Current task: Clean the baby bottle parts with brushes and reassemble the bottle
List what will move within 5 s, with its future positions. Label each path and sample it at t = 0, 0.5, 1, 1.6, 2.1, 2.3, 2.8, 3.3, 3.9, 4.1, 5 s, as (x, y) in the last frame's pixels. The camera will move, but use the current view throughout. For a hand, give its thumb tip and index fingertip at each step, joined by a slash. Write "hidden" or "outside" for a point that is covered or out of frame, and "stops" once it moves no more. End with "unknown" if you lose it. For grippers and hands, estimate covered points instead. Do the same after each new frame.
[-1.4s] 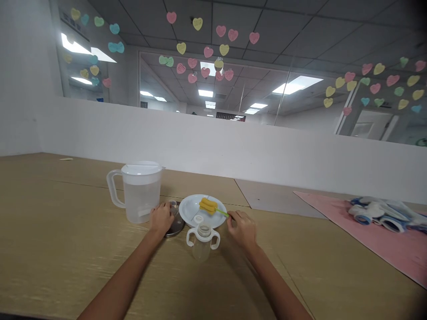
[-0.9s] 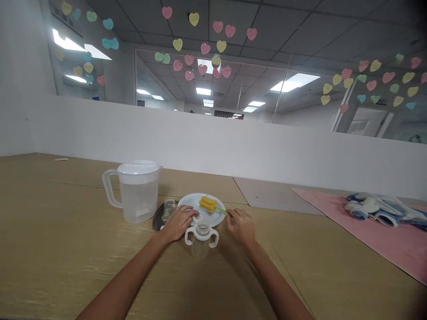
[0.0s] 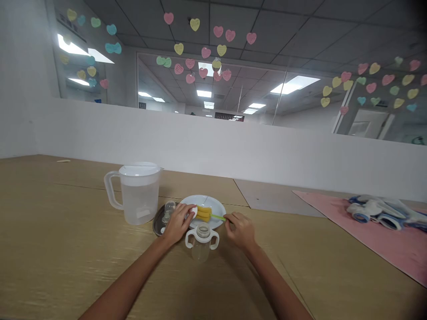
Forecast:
yellow sponge brush with green handle: (209, 215) (204, 213) (197, 209) (212, 204) (215, 204) (215, 204) (227, 196) (220, 211) (218, 215) (223, 213) (230, 212)
clear baby bottle with white handles: (202, 244) (202, 244) (202, 244) (202, 244) (202, 244) (202, 241) (200, 220) (179, 204) (193, 214) (181, 207) (195, 217)
white screw collar ring: (193, 212) (192, 207) (187, 210) (169, 211) (166, 215) stops
left hand: (194, 213)/(197, 209) (192, 207)/(189, 198) (189, 214)/(187, 196) (172, 212)/(168, 200) (182, 208)/(184, 203) (206, 241)/(209, 224) (208, 230)/(196, 206) (186, 207)/(183, 193) (200, 222)/(210, 211) (195, 215)/(203, 203) (197, 216)/(190, 199)
right hand: (229, 219)/(224, 218) (229, 219)/(223, 218) (227, 220)/(219, 215) (231, 216)/(225, 212) (231, 215)/(226, 212) (231, 215)/(226, 213) (236, 215)/(231, 209) (229, 223)/(222, 217) (222, 229)/(215, 224) (225, 226)/(219, 220) (241, 224)/(237, 221)

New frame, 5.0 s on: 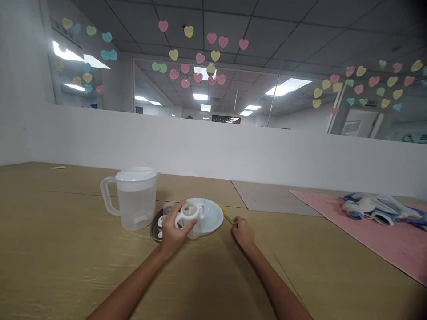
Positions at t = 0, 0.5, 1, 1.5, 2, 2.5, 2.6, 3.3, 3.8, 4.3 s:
clear baby bottle with white handles: (191, 220) (205, 246) stops
silicone nipple with weighted straw: (161, 229) (161, 229) hidden hidden hidden (182, 207) (186, 217) (191, 220) stops
thin wire straw brush: (202, 209) (202, 209) (202, 209) (202, 209) (202, 209) (202, 209) (202, 209) (190, 210) (192, 186) (188, 189)
left hand: (194, 219)/(187, 203) (213, 256)/(209, 231) (170, 217)/(171, 219) (169, 218)/(170, 217) (169, 211)/(166, 216) (184, 211)/(186, 208) (186, 220)/(190, 215) (192, 225)/(195, 227) stops
right hand: (239, 225)/(234, 223) (234, 229)/(230, 227) (231, 228)/(229, 227) (228, 226)/(228, 229) (228, 226)/(228, 228) (232, 221)/(230, 218) (231, 220)/(228, 216) (199, 218)/(197, 220) (197, 199)/(199, 189) (192, 208)/(191, 206)

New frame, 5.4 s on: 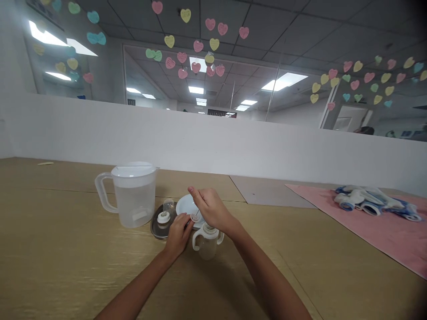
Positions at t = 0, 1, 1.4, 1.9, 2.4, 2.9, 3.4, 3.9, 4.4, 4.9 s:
silicone nipple with weighted straw: (194, 218) hidden hidden (188, 215) (185, 215) (190, 212) (189, 216) (191, 216) (191, 213) (198, 204)
thin wire straw brush: (197, 211) hidden hidden hidden hidden (191, 206) (194, 199) (223, 187) hidden hidden
left hand: (193, 220)/(195, 221) (189, 221)/(192, 220) (188, 222)/(191, 220) (189, 217)/(190, 219) (187, 216)/(188, 217) (191, 216)/(193, 216) (192, 217)/(193, 217) (191, 217)/(193, 218) (191, 217)/(193, 217) (180, 215)/(182, 210)
right hand: (190, 188)/(203, 204) (178, 206)/(182, 219) (178, 213)/(179, 218) (184, 205)/(192, 216) (181, 209)/(190, 220) (189, 195)/(199, 210) (204, 182)/(206, 195) (219, 185)/(219, 192) (200, 211)/(198, 205) (197, 211)/(195, 209)

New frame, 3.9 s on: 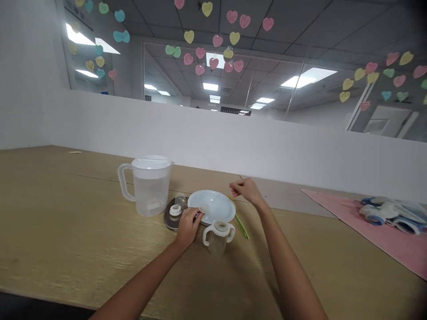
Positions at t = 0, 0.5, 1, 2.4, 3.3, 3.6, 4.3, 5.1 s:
white screw collar ring: (175, 210) (175, 210) hidden (189, 204) (201, 204) (204, 205) (204, 203) (200, 206)
silicone nipple with weighted straw: (202, 212) (202, 209) (210, 201) (211, 196) (196, 207) (198, 206) (198, 205) (194, 207)
left hand: (202, 213)/(204, 214) (203, 213)/(204, 213) (191, 210)/(194, 205) (186, 205)/(187, 201) (195, 210)/(195, 209) (195, 211)/(196, 210) (197, 211)/(196, 203) (195, 209)/(197, 210)
right hand: (232, 184)/(231, 191) (211, 208)/(209, 202) (209, 208)/(207, 206) (210, 203)/(209, 206) (198, 214)/(202, 211) (203, 213)/(207, 214) (205, 214)/(199, 197) (197, 216)/(196, 201)

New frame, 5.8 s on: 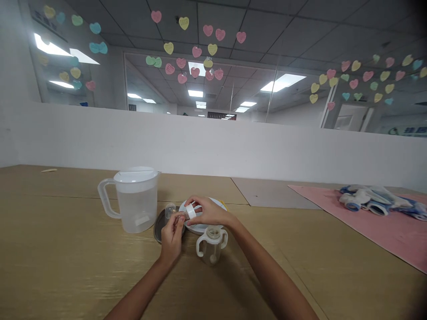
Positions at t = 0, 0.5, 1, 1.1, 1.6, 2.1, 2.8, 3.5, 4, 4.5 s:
white screw collar ring: (190, 212) (190, 212) (201, 206) (208, 202) (216, 221) (213, 229) (213, 231) (212, 234) stops
silicone nipple with weighted straw: (184, 214) (184, 215) (196, 206) (203, 202) (212, 215) (215, 220) (213, 224) hidden hidden hidden
left hand: (184, 218)/(186, 215) (187, 219)/(187, 211) (189, 222)/(188, 210) (196, 229)/(196, 221) (207, 243)/(202, 241) (208, 242)/(201, 242) (208, 242)/(203, 240) (206, 242)/(203, 241) stops
right hand: (188, 225)/(186, 208) (189, 222)/(185, 209) (198, 213)/(190, 202) (204, 209)/(197, 201) (214, 225)/(212, 217) (216, 227)/(210, 223) (209, 225)/(218, 226) (204, 229)/(207, 221) (203, 230)/(211, 224) (205, 233)/(204, 218)

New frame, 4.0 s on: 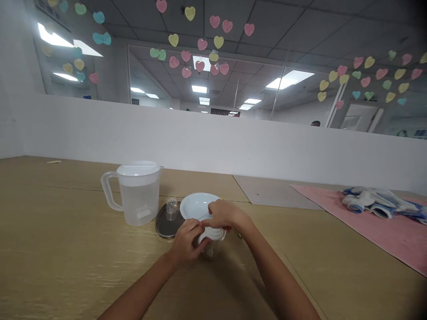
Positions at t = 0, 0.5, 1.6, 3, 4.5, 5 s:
clear dome bottle cap: (172, 209) (172, 209) (173, 208) (190, 210) (213, 218) (211, 222)
left hand: (209, 238)/(205, 237) (209, 240)/(206, 238) (180, 212)/(178, 207) (189, 218)/(183, 203) (213, 242)/(210, 220) (213, 242)/(209, 222)
right hand: (204, 226)/(212, 220) (206, 229)/(206, 214) (200, 219)/(207, 212) (193, 220)/(186, 197) (217, 235)/(206, 217) (215, 236)/(205, 219)

